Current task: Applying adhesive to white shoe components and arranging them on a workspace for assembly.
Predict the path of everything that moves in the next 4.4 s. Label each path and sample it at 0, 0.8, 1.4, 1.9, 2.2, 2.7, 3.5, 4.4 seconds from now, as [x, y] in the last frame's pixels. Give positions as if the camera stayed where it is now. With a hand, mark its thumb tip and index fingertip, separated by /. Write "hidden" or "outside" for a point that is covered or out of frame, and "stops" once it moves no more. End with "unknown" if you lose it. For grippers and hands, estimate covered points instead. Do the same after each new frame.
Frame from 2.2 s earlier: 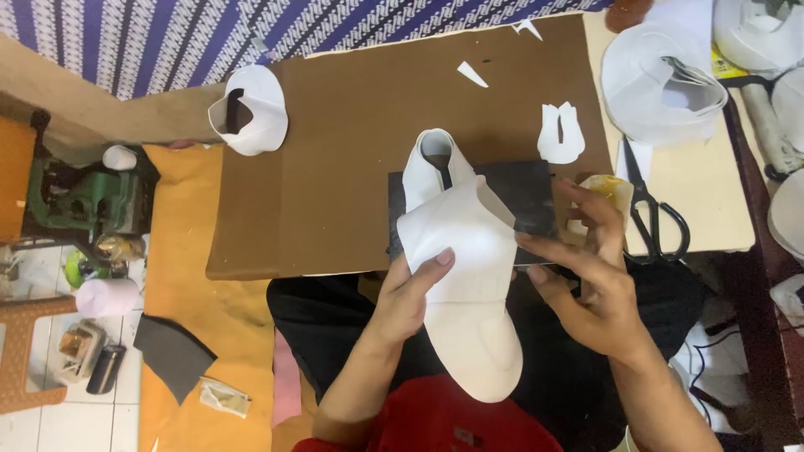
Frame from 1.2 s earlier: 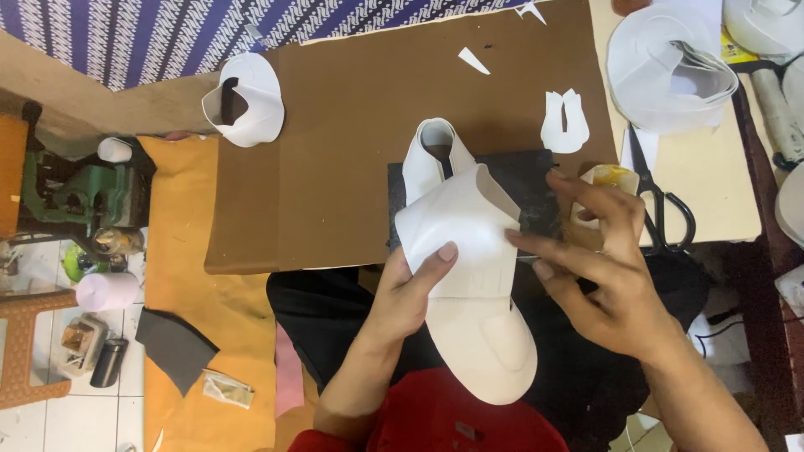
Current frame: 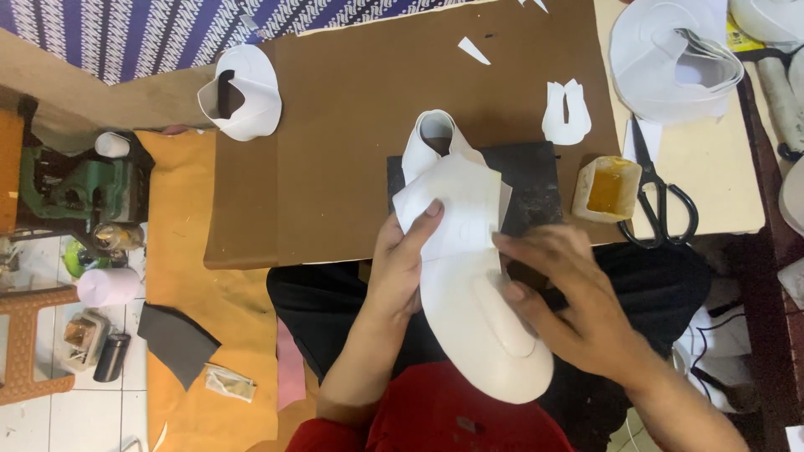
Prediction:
white shoe upper: [465, 266] [471, 253] [470, 260] [459, 270] [459, 221] [445, 229] [450, 222] [445, 227]
left hand: [431, 212]/[441, 200] [452, 243]/[460, 233] [456, 242]/[462, 238] [446, 232]/[456, 227] [407, 258]/[415, 240] [405, 254]/[440, 218] [390, 215]/[430, 194] [448, 254]/[448, 262]
right hand: [509, 293]/[497, 244] [510, 267]/[496, 234] [496, 263]/[495, 223] [499, 285]/[506, 231] [491, 249]/[517, 205] [482, 250]/[488, 209] [495, 274]/[497, 232] [503, 272]/[494, 242]

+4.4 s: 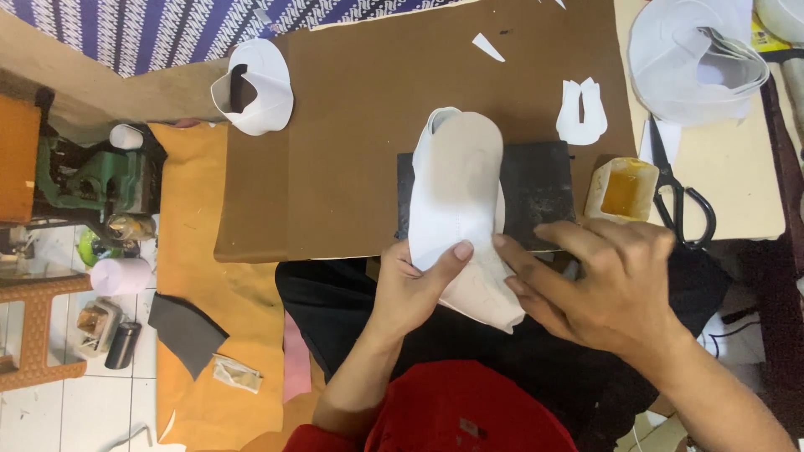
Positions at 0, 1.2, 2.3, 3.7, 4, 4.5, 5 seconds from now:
white shoe upper: [459, 223] [472, 214] [479, 227] [351, 112] [332, 64] [327, 81] [333, 72]
left hand: [461, 251]/[460, 259] [475, 259]/[476, 237] [480, 243]/[482, 222] [294, 114]/[301, 111] [264, 95]/[278, 97] [325, 117]/[277, 101] [326, 132]/[272, 118]
right hand: [517, 271]/[508, 240] [620, 212]/[631, 205] [528, 285]/[516, 266] [374, 89]/[385, 23] [356, 60]/[377, 9] [357, 72]/[375, 37] [357, 61]/[373, 23]

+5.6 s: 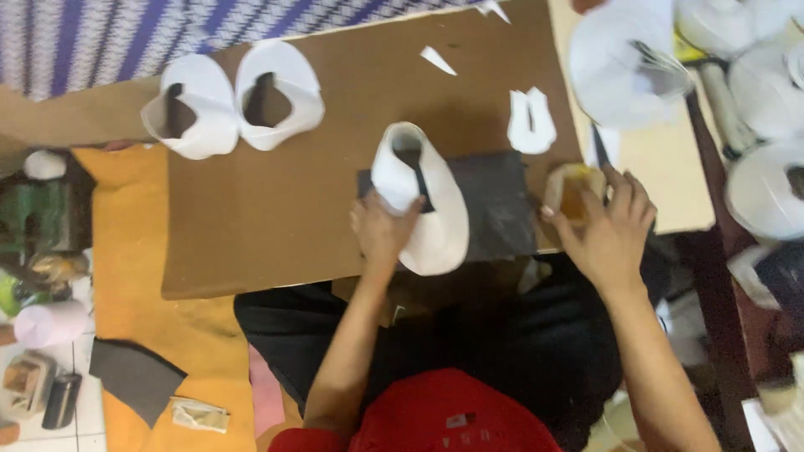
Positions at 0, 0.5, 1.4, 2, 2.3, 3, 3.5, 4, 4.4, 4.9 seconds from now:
white shoe upper: [421, 201] [419, 204] [416, 198] [413, 226] [460, 294] [460, 317] [458, 322] [459, 320] [463, 312] [456, 298]
left hand: [420, 201]/[380, 192] [408, 208]/[384, 198] [393, 194]/[362, 189] [376, 197]/[426, 164] [435, 271]/[443, 245] [436, 302]/[446, 268] [438, 306]/[447, 266] [445, 303]/[449, 270] [437, 286]/[439, 257] [426, 265]/[425, 234]
right hand: [547, 210]/[581, 184] [559, 211]/[574, 204] [582, 237]/[598, 222] [601, 246]/[618, 246] [547, 304]/[542, 267] [534, 290]/[512, 264] [553, 268]/[535, 260] [539, 310]/[513, 283] [533, 327]/[502, 298] [524, 316]/[496, 297]

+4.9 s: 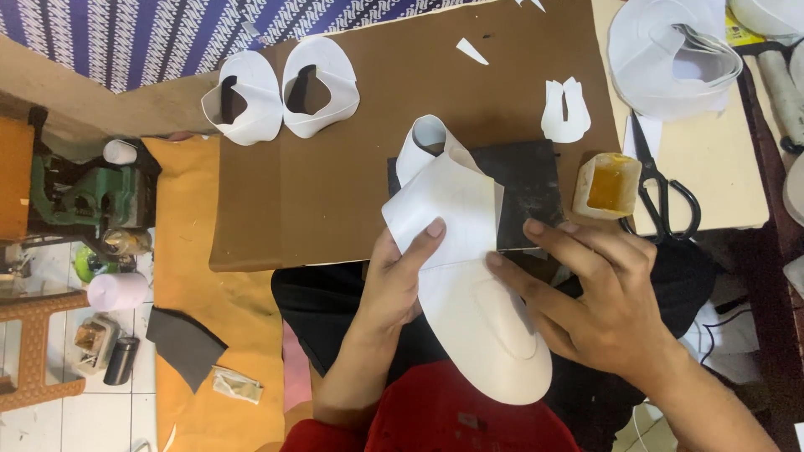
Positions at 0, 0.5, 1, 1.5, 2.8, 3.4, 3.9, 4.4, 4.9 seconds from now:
white shoe upper: [462, 266] [464, 269] [459, 228] [448, 244] [433, 224] [462, 214] [454, 203] [451, 200] [461, 214]
left hand: [433, 231]/[437, 206] [439, 210]/[445, 200] [421, 249]/[436, 235] [404, 245]/[426, 228] [398, 231]/[430, 200] [466, 264]/[469, 238] [434, 232]/[441, 203] [443, 229]/[443, 208] [457, 234]/[457, 221]
right hand: [524, 283]/[496, 261] [500, 281]/[499, 223] [483, 233]/[485, 195] [487, 253]/[481, 239] [482, 263]/[472, 230] [500, 264]/[526, 222] [577, 203]/[603, 197] [590, 216]/[615, 211] [529, 275]/[513, 253]

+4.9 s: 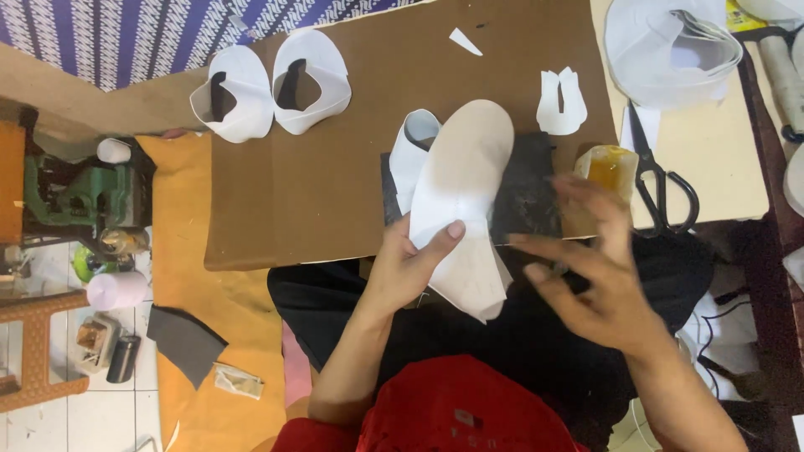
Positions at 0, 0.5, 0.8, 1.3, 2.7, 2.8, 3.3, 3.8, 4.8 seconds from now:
white shoe upper: [460, 211] [462, 220] [468, 219] [456, 216] [385, 23] [387, 27] [382, 61] [375, 59] [394, 57]
white shoe upper: [412, 151] [412, 151] [412, 151] [412, 151] [412, 151] [412, 151] [412, 151] [412, 151] [443, 183]
left hand: [455, 231]/[456, 218] [456, 239]/[459, 224] [457, 232]/[461, 224] [442, 215]/[449, 211] [343, 59]/[342, 36] [344, 49]/[344, 36] [349, 91]/[346, 91] [345, 90]/[341, 92] [431, 187]/[394, 174]
right hand: [529, 275]/[512, 252] [531, 250]/[499, 230] [511, 256]/[488, 238] [502, 277]/[489, 260] [459, 12]/outside [455, 14]/outside [433, 54]/[460, 20] [437, 63]/[456, 30] [587, 194]/[619, 181]

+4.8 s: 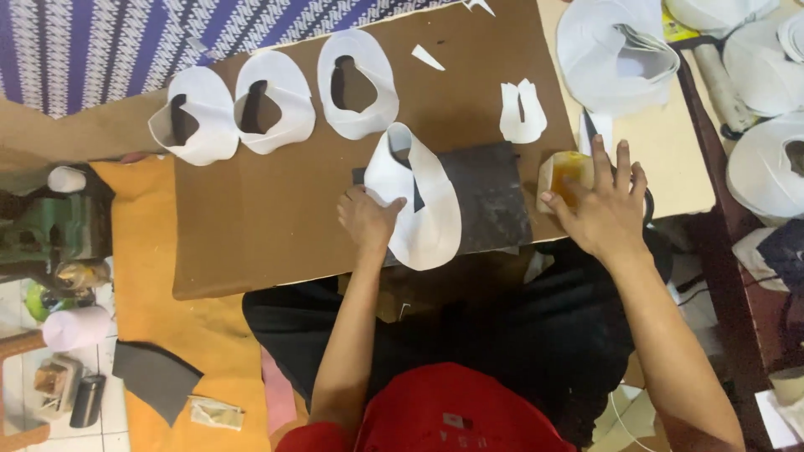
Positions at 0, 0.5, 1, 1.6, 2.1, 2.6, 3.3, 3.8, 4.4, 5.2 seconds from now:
white shoe upper: [415, 197] [385, 192] [399, 244] [430, 269] [460, 282] [456, 274] [457, 261] [453, 256] [445, 249] [446, 257]
left hand: [403, 201]/[366, 191] [368, 192]/[387, 174] [397, 211]/[415, 177] [422, 219]/[430, 199] [443, 254]/[442, 228] [448, 253]/[447, 228] [436, 234]/[436, 220] [425, 222]/[427, 211] [456, 241]/[447, 227] [448, 247]/[450, 234]
right hand: [545, 196]/[572, 181] [582, 195]/[589, 179] [565, 218]/[589, 211] [565, 232]/[591, 219] [514, 268]/[497, 233] [528, 248]/[503, 217] [521, 270]/[490, 247] [516, 288]/[490, 269] [501, 246]/[470, 233] [506, 245]/[469, 233]

